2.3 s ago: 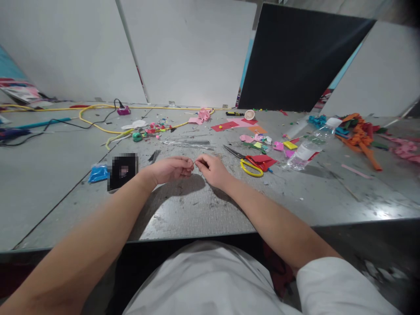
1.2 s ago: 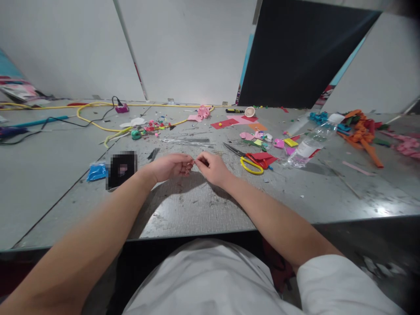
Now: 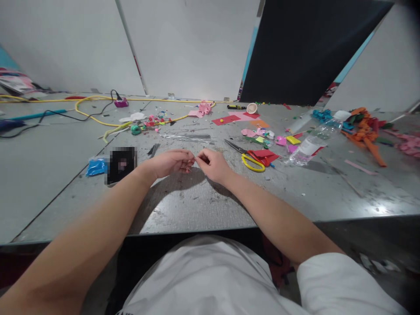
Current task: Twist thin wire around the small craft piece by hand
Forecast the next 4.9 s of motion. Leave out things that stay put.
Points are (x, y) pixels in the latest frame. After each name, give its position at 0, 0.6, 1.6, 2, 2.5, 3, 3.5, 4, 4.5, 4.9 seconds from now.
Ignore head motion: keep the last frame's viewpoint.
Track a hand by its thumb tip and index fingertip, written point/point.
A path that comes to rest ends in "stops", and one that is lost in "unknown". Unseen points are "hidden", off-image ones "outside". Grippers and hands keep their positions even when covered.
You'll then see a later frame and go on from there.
left hand: (195, 160)/(191, 162) (196, 160)/(191, 162) (195, 160)/(191, 162) (195, 160)/(191, 162) (195, 160)/(191, 161) (196, 160)/(192, 160) (198, 156)/(192, 158) (197, 157)/(193, 155) (199, 159)/(195, 154) (197, 156)/(195, 150)

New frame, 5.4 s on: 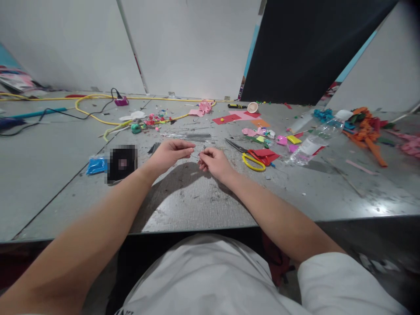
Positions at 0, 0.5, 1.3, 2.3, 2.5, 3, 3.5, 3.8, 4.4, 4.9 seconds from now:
left hand: (197, 151)/(195, 148) (196, 152)/(193, 147) (194, 149)/(190, 154) (197, 148)/(193, 153) (198, 150)/(193, 154) (194, 148)/(193, 152) (198, 153)/(192, 156) (197, 152)/(190, 156) (201, 156)/(198, 154) (200, 158)/(194, 160)
right hand: (199, 155)/(199, 157) (198, 154)/(199, 155) (197, 153)/(198, 158) (196, 144)/(197, 150) (196, 144)/(197, 150) (197, 145)/(198, 153) (193, 149)/(197, 151) (194, 150)/(197, 153) (198, 151)/(201, 156) (200, 149)/(204, 154)

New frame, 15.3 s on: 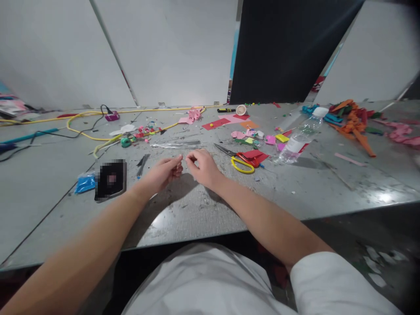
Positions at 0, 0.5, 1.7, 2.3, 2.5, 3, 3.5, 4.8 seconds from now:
left hand: (186, 156)/(179, 167) (186, 161)/(182, 164) (188, 165)/(185, 166) stops
right hand: (186, 160)/(187, 165) (185, 163)/(185, 166) (185, 167)/(187, 169) (186, 168)/(188, 170) (186, 169)/(187, 170) (186, 170)/(187, 171) (185, 171)/(187, 172) (185, 174)/(188, 174)

